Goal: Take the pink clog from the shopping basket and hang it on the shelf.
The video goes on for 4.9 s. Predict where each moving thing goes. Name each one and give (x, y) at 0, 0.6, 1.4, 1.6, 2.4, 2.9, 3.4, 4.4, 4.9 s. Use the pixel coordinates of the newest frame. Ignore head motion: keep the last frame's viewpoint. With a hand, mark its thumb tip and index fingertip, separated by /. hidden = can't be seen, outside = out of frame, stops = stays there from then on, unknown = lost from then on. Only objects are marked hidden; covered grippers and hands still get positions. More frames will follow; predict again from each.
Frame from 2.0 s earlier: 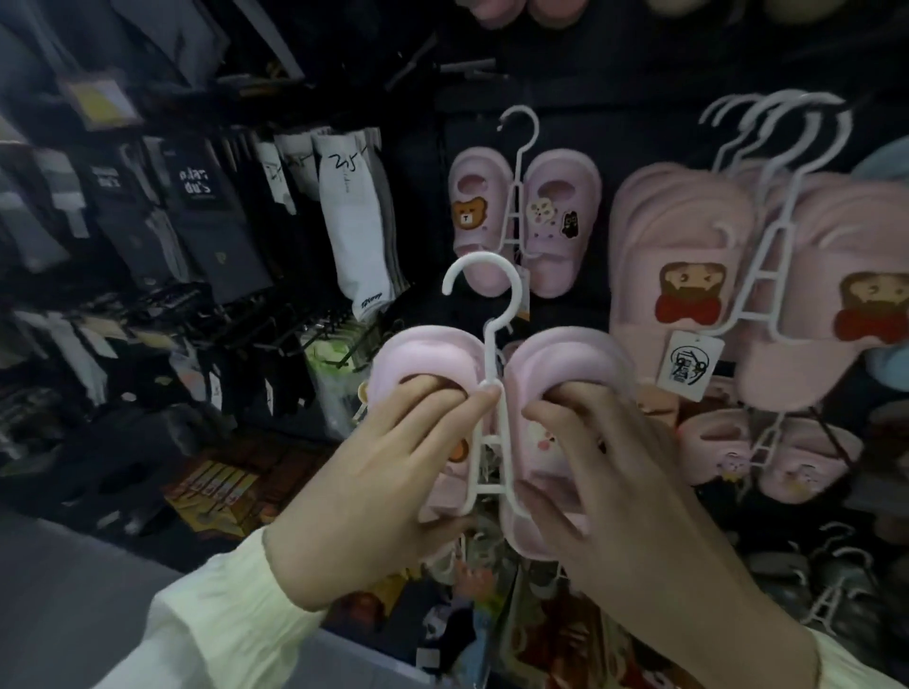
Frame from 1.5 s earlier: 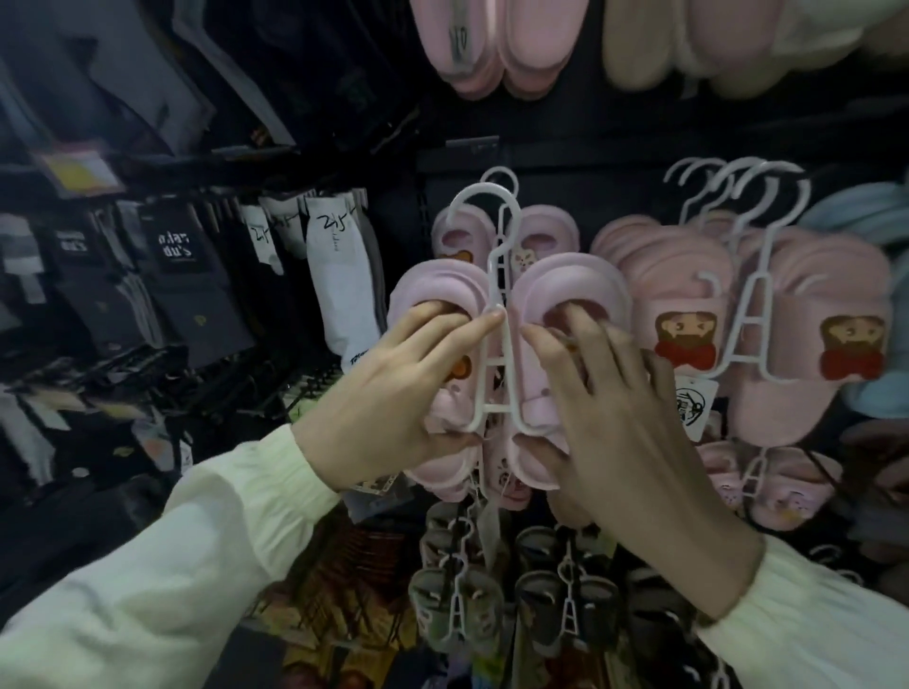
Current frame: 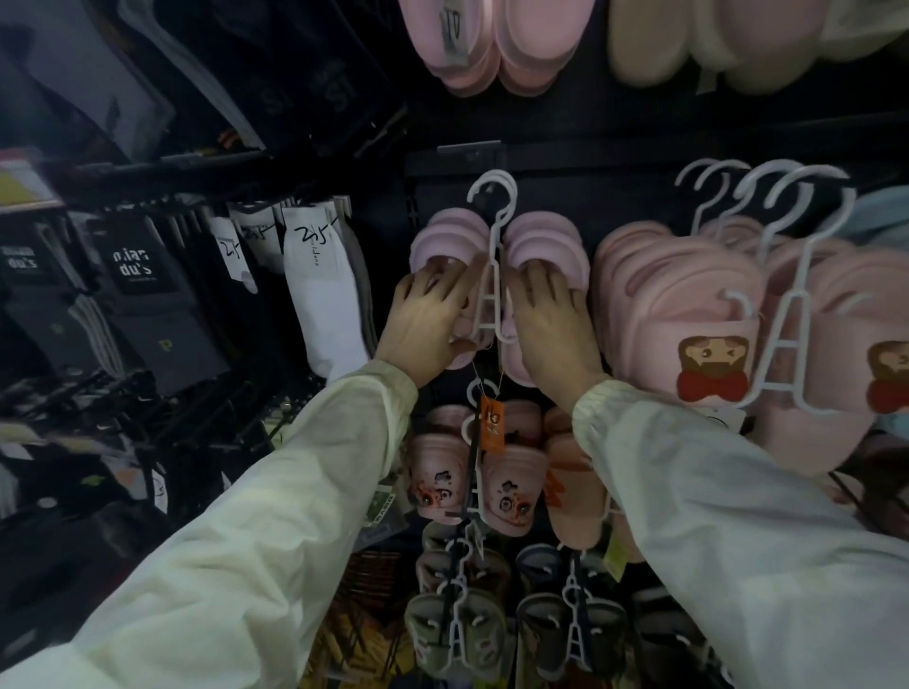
pair of pink clogs on a white hanger: (497, 298) (497, 297) (504, 301) (505, 324) stops
left hand: (468, 350)/(472, 262) (468, 348)/(469, 265) (489, 358)/(473, 277) (489, 381)/(478, 300) outside/(673, 599) outside outside outside unknown
right hand: (537, 328)/(515, 280) (526, 348)/(518, 285) (536, 355)/(530, 288) (525, 402)/(523, 321) outside/(715, 598) outside outside outside unknown

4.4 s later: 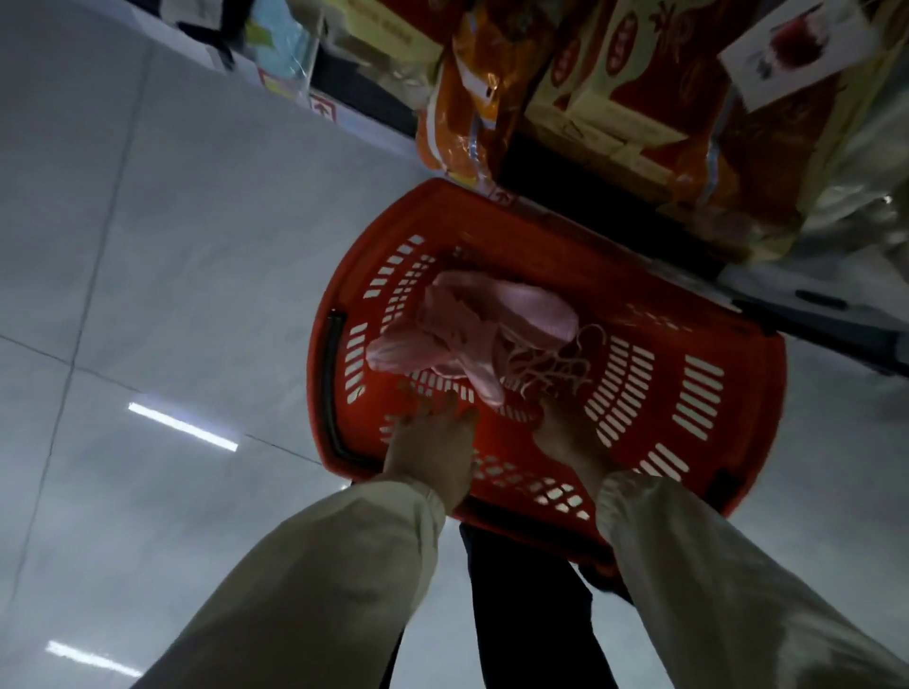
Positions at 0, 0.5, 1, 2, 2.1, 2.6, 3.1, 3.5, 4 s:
pair of pink clogs: (433, 355) (433, 355) (440, 375) (513, 520) outside hidden hidden hidden hidden
white plastic hanger: (537, 372) (537, 372) (533, 400) (701, 435) (813, 470) hidden hidden hidden hidden

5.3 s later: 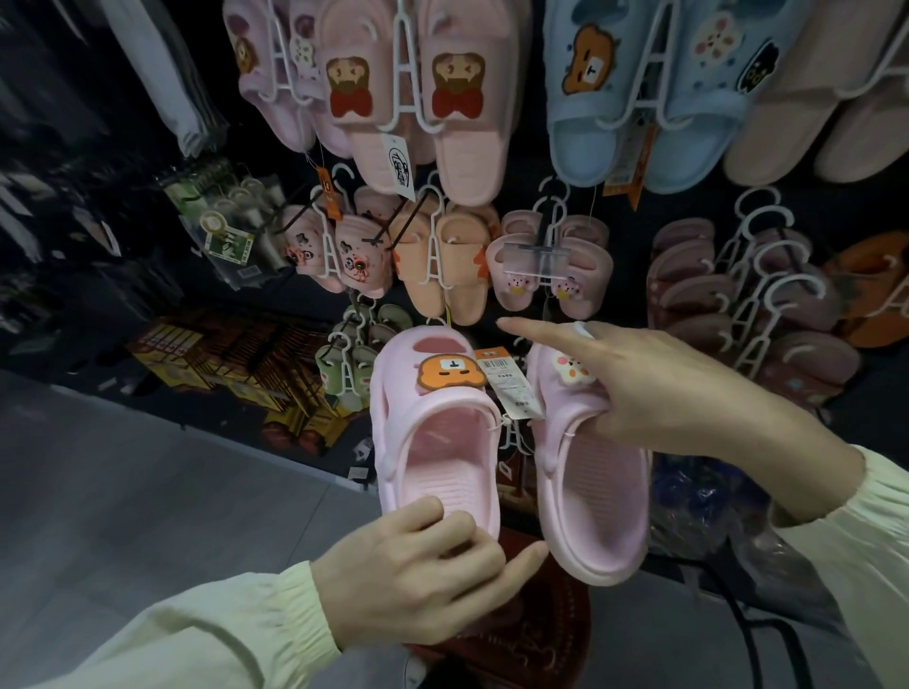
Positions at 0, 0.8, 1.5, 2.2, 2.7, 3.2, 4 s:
pair of pink clogs: (511, 448) (500, 453) (539, 467) (547, 476) (545, 452) (530, 462) (534, 460)
white plastic hanger: (585, 332) (583, 342) (582, 350) (701, 429) (683, 410) (666, 391) (676, 389)
left hand: (481, 538)/(535, 526) (453, 505)/(508, 487) (515, 579)/(570, 572) (530, 586)/(575, 575) (534, 577)/(572, 503) (537, 468)/(525, 347) (543, 483)/(543, 364)
right hand: (583, 401)/(500, 306) (600, 422)/(539, 307) (567, 426)/(492, 343) (565, 463)/(511, 385) (549, 439)/(511, 357) (534, 435)/(514, 375) (550, 460)/(545, 375)

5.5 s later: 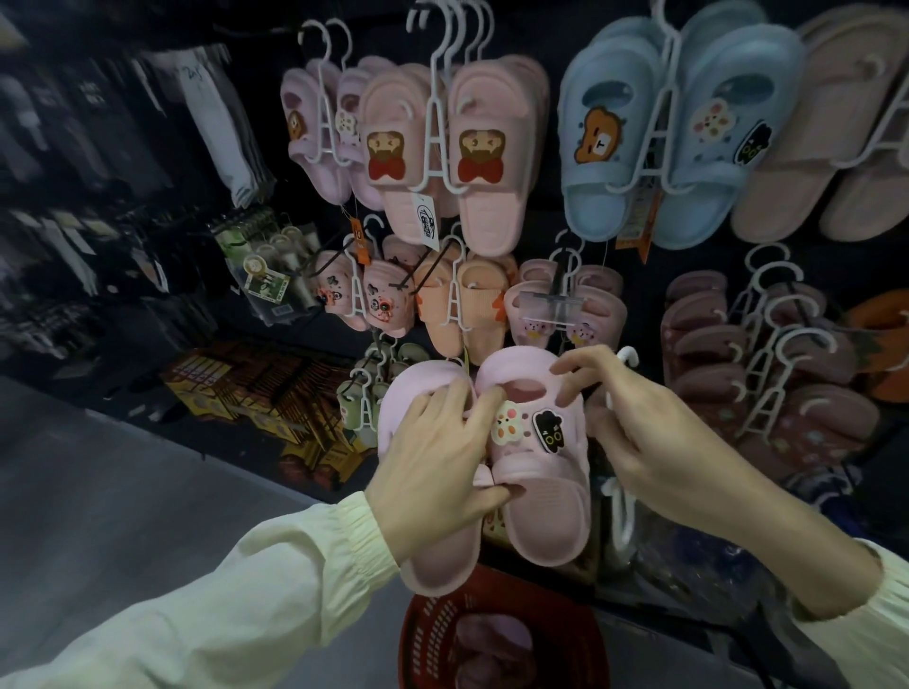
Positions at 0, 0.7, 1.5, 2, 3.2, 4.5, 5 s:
pair of pink clogs: (486, 462) (449, 448) (471, 443) (483, 446) (526, 423) (365, 346) (280, 250)
white plastic hanger: (618, 462) (611, 501) (514, 504) (515, 511) (554, 446) (356, 320) (269, 225)
left hand: (523, 491)/(498, 403) (487, 474)/(465, 380) (507, 457)/(483, 358) (518, 461)/(489, 341) (511, 561)/(525, 410) (361, 409)/(341, 319) (276, 308)/(260, 230)
right hand: (590, 404)/(547, 371) (564, 375)/(565, 417) (488, 377)/(472, 390) (512, 360)/(511, 388) (575, 282)/(567, 337) (395, 321)/(391, 317) (327, 255)/(303, 227)

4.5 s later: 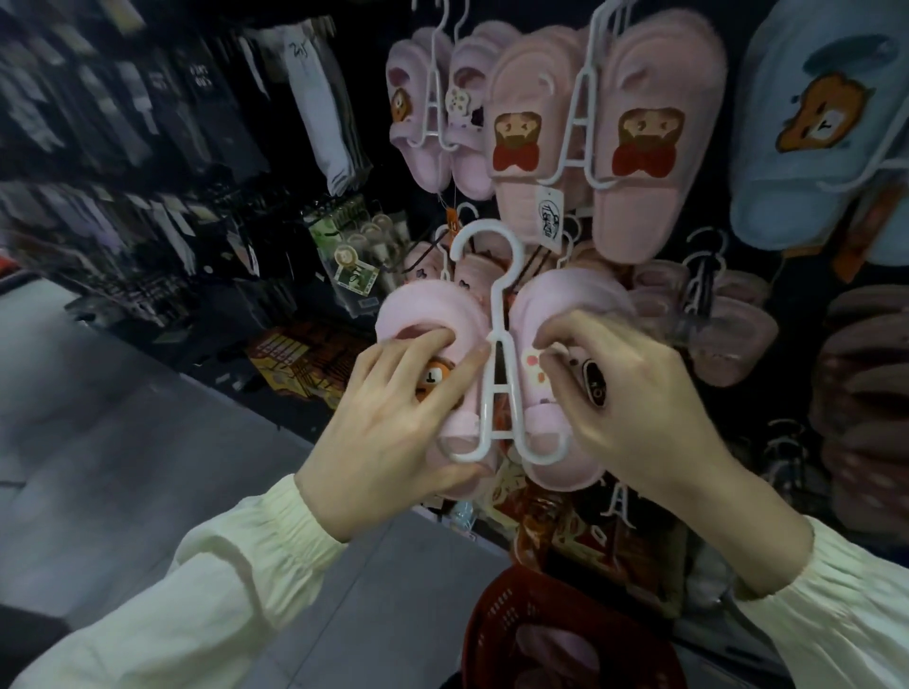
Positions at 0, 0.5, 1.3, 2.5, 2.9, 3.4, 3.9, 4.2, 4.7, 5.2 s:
pair of pink clogs: (504, 384) (412, 266) (404, 150) (440, 130) (431, 128) (428, 137) (428, 137) (428, 137) (428, 137) hidden
white plastic hanger: (500, 355) (385, 226) (370, 116) (416, 89) (406, 88) (404, 88) (404, 88) (404, 88) hidden hidden
left hand: (490, 455)/(470, 344) (382, 315)/(372, 229) (373, 196)/(358, 125) (412, 167)/(400, 94) (409, 164)/(397, 100) (406, 181)/(389, 107) (424, 231)/(414, 156) (464, 302)/(469, 239) (571, 458)/(582, 391) (572, 610)/(578, 541)
right hand: (546, 358)/(541, 352) (446, 261)/(423, 229) (390, 194)/(394, 112) (432, 157)/(435, 82) (416, 135)/(423, 78) (427, 154)/(436, 92) (429, 232)/(441, 170) (470, 309)/(481, 252) (574, 469)/(584, 402) (649, 623)/(644, 547)

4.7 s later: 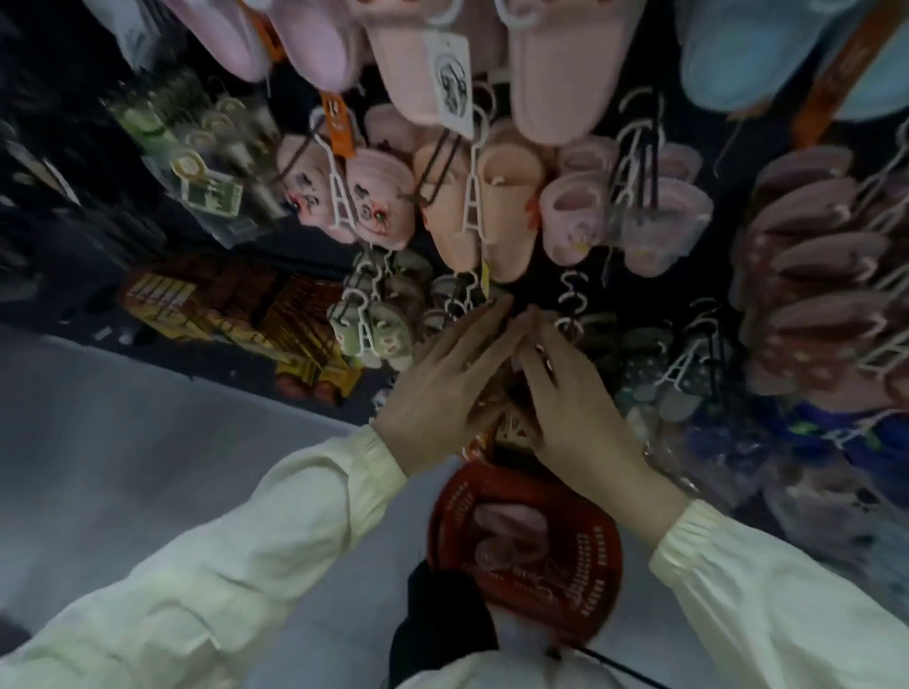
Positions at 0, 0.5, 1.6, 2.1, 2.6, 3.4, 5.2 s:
pair of pink clogs: (511, 536) (511, 536) (511, 536) (511, 536) (511, 536) (511, 536) (520, 555)
white plastic hanger: (537, 585) (537, 585) (537, 585) (537, 585) (543, 582) (477, 570) (452, 553)
left hand: (511, 395)/(517, 319) (523, 526)/(523, 462) (487, 599)/(484, 571) (489, 593)/(488, 572) (497, 592)/(496, 571) (496, 597)/(500, 581) (473, 568)/(470, 557)
right hand: (515, 404)/(520, 330) (595, 523)/(586, 455) (569, 593)/(565, 564) unknown

